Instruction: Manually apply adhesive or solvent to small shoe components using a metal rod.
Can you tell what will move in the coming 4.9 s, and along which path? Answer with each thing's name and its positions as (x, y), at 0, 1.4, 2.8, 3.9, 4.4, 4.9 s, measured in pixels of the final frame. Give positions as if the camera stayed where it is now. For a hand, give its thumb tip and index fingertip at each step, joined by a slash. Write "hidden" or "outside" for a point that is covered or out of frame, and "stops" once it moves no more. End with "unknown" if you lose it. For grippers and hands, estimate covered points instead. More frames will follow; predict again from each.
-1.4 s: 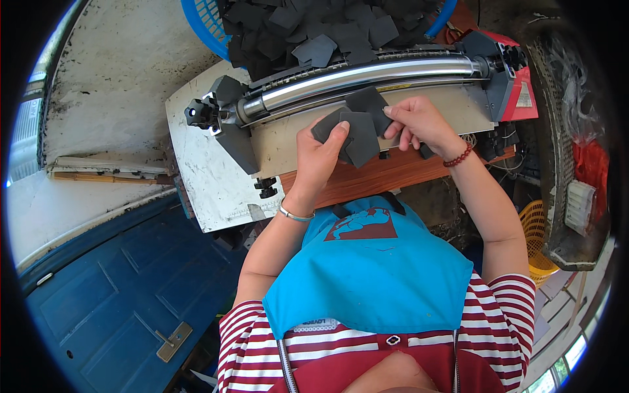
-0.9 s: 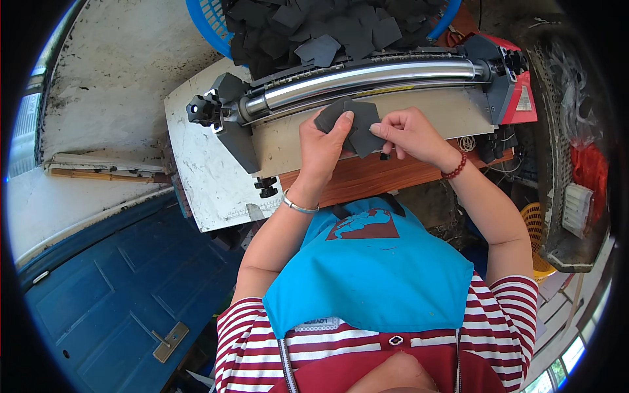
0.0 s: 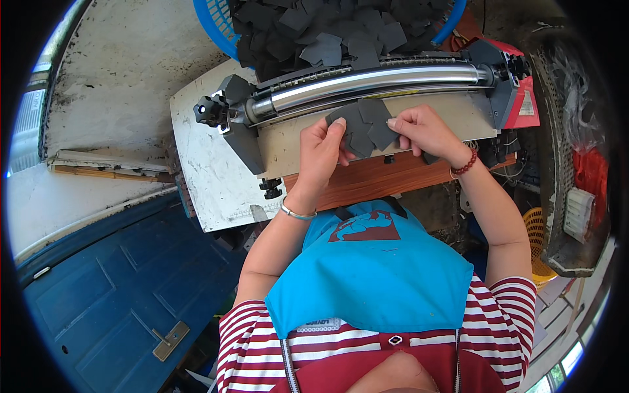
stack of dark gray notched shoe pieces: (429, 157) (429, 157) (425, 154) (419, 155) (412, 144) (386, 130)
left hand: (342, 120)/(351, 130) (346, 117)/(357, 132) (391, 183)/(400, 181) (418, 168)/(406, 156) (404, 144)/(395, 136) (388, 120)/(395, 118)
right hand: (389, 121)/(397, 139) (385, 125)/(397, 141) (422, 154)/(430, 145) (419, 173)/(414, 162) (411, 154)/(404, 147) (419, 143)/(409, 140)

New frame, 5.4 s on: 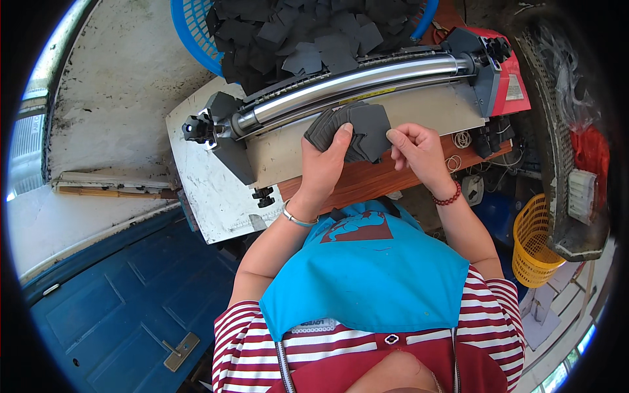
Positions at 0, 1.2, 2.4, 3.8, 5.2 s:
stack of dark gray notched shoe pieces: (351, 131) (324, 127) (326, 126) (319, 131) (323, 132)
left hand: (348, 124)/(356, 119) (321, 120)/(327, 115) (329, 123)/(332, 116) (325, 124)/(327, 118) (333, 121)/(344, 117)
right hand: (390, 133)/(387, 141) (372, 128)/(384, 143) (361, 129)/(374, 142) (377, 121)/(392, 134) (368, 114)/(383, 130)

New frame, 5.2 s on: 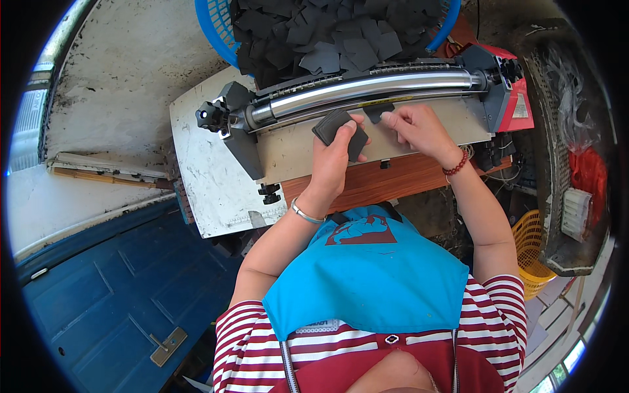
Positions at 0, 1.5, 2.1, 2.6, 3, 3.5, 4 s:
stack of dark gray notched shoe pieces: (340, 133) (355, 134) (352, 137) (363, 136) (365, 134) (366, 138) (369, 142)
left hand: (351, 123)/(360, 120) (354, 125)/(361, 130) (347, 128)/(356, 128) (356, 126)/(365, 131) (348, 130)/(358, 138) (351, 133)/(357, 140) (347, 127)/(357, 133)
right hand: (384, 120)/(396, 136) (390, 129)/(395, 145) (389, 133)/(399, 147) (381, 136)/(389, 151) (388, 132)/(393, 149) (389, 134)/(396, 153) (391, 140)/(394, 153)

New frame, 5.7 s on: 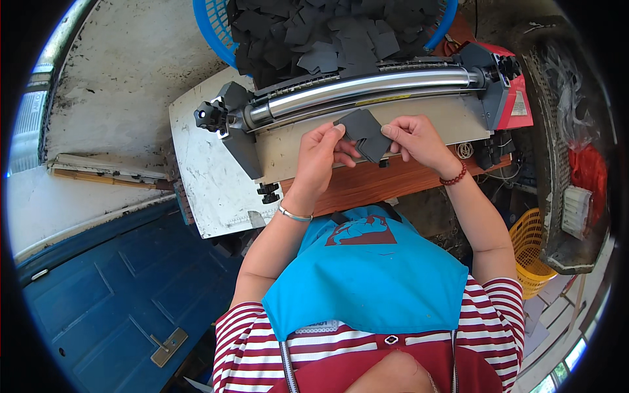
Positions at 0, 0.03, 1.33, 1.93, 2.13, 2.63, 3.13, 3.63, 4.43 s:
stack of dark gray notched shoe pieces: (363, 134) (363, 133) (362, 130) (380, 122) (379, 121) hidden hidden hidden hidden
thick bundle of dark gray shoe pieces: (488, 153) (488, 153) (488, 153) (488, 153) (488, 153) (488, 153) (484, 150) (478, 153) (462, 191)
left hand: (339, 125)/(351, 134) (339, 126)/(351, 134) (342, 123)/(350, 137) (352, 133)/(366, 132) (367, 141)/(375, 137) (384, 153)/(388, 133) (406, 180)/(418, 168) (420, 192)/(430, 183) (468, 192)/(472, 180)
right hand: (383, 129)/(387, 143) (383, 128)/(387, 143) (390, 115)/(397, 129) (402, 110)/(404, 125) (407, 121)/(408, 132) (442, 154)/(439, 157) (479, 158)/(498, 150) (479, 165)/(491, 157) (481, 225)/(499, 210)

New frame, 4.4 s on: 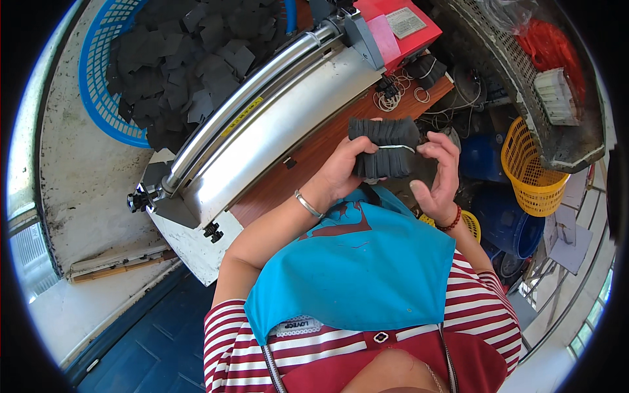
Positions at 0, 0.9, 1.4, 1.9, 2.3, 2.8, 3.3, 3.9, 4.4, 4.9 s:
thick bundle of dark gray shoe pieces: (383, 147) (361, 153) (357, 170) (358, 181) (341, 186) (327, 162) (322, 163) (322, 164) (322, 163) (341, 154)
white rubber band: (395, 147) (366, 158) (376, 176) (362, 144) (361, 147) (359, 127) (346, 135) stops
left hand: (375, 148)/(384, 131) (378, 168)/(353, 123) (365, 197)/(359, 143) (355, 209)/(360, 159) (328, 196)/(345, 155) (337, 160)/(328, 156) (328, 159)/(326, 158) (319, 160)/(316, 160) (316, 160)/(319, 159) (310, 185)/(310, 171)
right hand: (409, 176)/(420, 149) (386, 156)/(385, 141) (387, 181)/(375, 165) (363, 135)/(358, 126) (363, 133)/(361, 128) (363, 130)/(365, 119) (338, 161)/(335, 154) (328, 170)/(332, 156) (330, 166)/(331, 156) (350, 154)/(347, 150)

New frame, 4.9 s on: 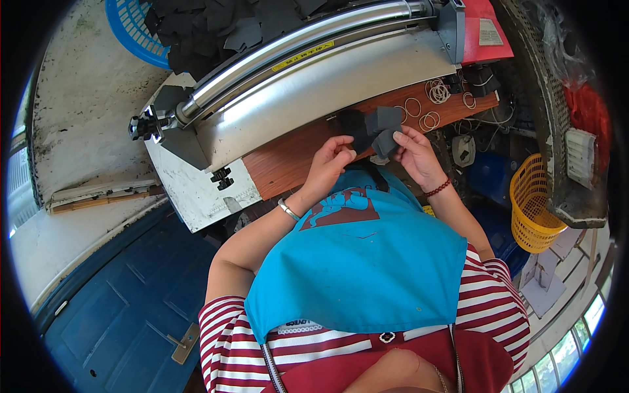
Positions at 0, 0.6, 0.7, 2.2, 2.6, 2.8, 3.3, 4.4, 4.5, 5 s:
thick bundle of dark gray shoe pieces: (383, 130) (368, 129) (367, 129) (377, 104) (360, 102) (356, 96) (317, 95) (274, 112) (271, 118) (271, 110)
left hand: (348, 152)/(346, 137) (357, 132)/(360, 114) (359, 133)/(361, 111) (383, 109)/(364, 104) (375, 104)/(382, 106) (360, 96)/(360, 90) (321, 97)/(329, 90) (277, 112)/(280, 110) (273, 115)/(276, 111) (273, 106)/(278, 102)
right hand: (396, 134)/(392, 128) (381, 137)/(379, 113) (377, 142)/(379, 115) (386, 123)/(384, 108) (382, 112)/(369, 112) (368, 112)/(363, 104) (363, 99)/(360, 92) (349, 83)/(357, 93) (344, 76)/(356, 87) (320, 82)/(331, 89)

